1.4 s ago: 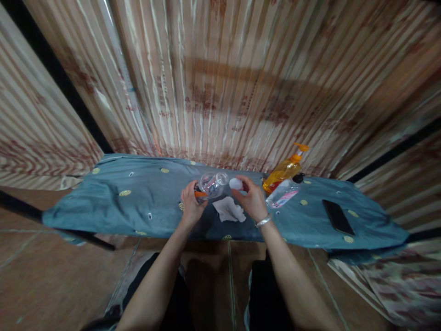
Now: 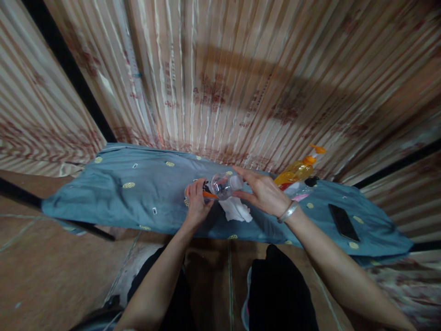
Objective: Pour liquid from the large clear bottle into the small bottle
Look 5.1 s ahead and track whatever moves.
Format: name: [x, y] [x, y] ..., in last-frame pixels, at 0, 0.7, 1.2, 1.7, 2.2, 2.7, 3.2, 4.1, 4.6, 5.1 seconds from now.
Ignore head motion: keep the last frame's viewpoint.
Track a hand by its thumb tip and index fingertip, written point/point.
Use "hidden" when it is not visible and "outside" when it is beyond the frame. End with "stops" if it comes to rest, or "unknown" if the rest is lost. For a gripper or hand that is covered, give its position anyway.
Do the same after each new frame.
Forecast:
large clear bottle with orange label: [215, 188] [216, 188] [213, 184] [218, 183] [233, 204] [229, 199] [222, 197] [226, 196] [216, 191] [227, 195]
white bottle cap: [236, 183] [234, 180] [223, 168] [226, 162] [238, 159] [234, 165] [228, 160] [226, 155] [219, 156] [230, 155]
white tissue: [236, 210] [236, 210] [226, 202] [236, 169] [243, 167] [241, 168] [235, 173] [238, 169] [222, 191] [242, 180]
left hand: [209, 199]/[206, 180] [209, 198]/[205, 180] [215, 197]/[202, 179] [222, 198]/[210, 181] [237, 216]/[233, 199] [239, 214]/[226, 195] [232, 212]/[220, 190] [223, 205]/[223, 193] [219, 198]/[210, 187] [228, 207]/[222, 192]
right hand: [233, 190]/[232, 177] [230, 183]/[234, 180] [227, 210]/[225, 200] [230, 174]/[230, 159] [252, 148]/[226, 162] [245, 166]/[233, 164] [226, 182]/[233, 162] [242, 166]/[223, 167] [220, 203]/[228, 182] [239, 174]/[226, 180]

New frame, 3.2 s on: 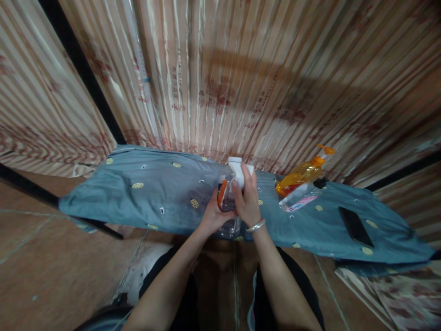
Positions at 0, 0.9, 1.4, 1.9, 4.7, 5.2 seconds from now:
large clear bottle with orange label: [229, 198] [233, 196] [222, 191] [233, 196] hidden hidden
white bottle cap: [234, 161] [232, 155] [226, 157] [237, 156] hidden hidden
white tissue: [242, 174] [245, 169] [229, 191] [249, 181] [237, 243] [241, 232]
left hand: [239, 213]/[226, 190] [230, 206]/[230, 194] [226, 199]/[217, 188] [235, 208]/[229, 193] unknown
right hand: [233, 182]/[239, 163] [249, 167]/[229, 168] [226, 203]/[234, 183] [246, 175]/[233, 181] [241, 233]/[244, 237] [247, 231]/[242, 216]

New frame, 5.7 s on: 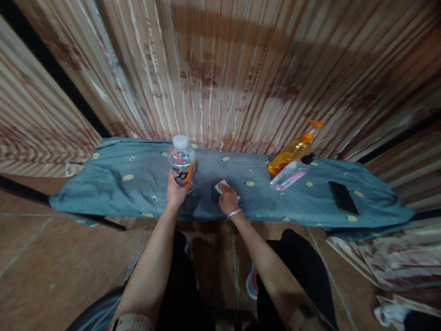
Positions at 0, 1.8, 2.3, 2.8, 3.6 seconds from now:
white tissue: [223, 188] [245, 199] stops
black smartphone: [343, 198] hidden hidden [259, 254] [234, 191]
left hand: [192, 183]/[177, 170] [186, 221]/[165, 204] [223, 263]/[218, 247] [251, 259]/[244, 230] [221, 187]/[229, 191]

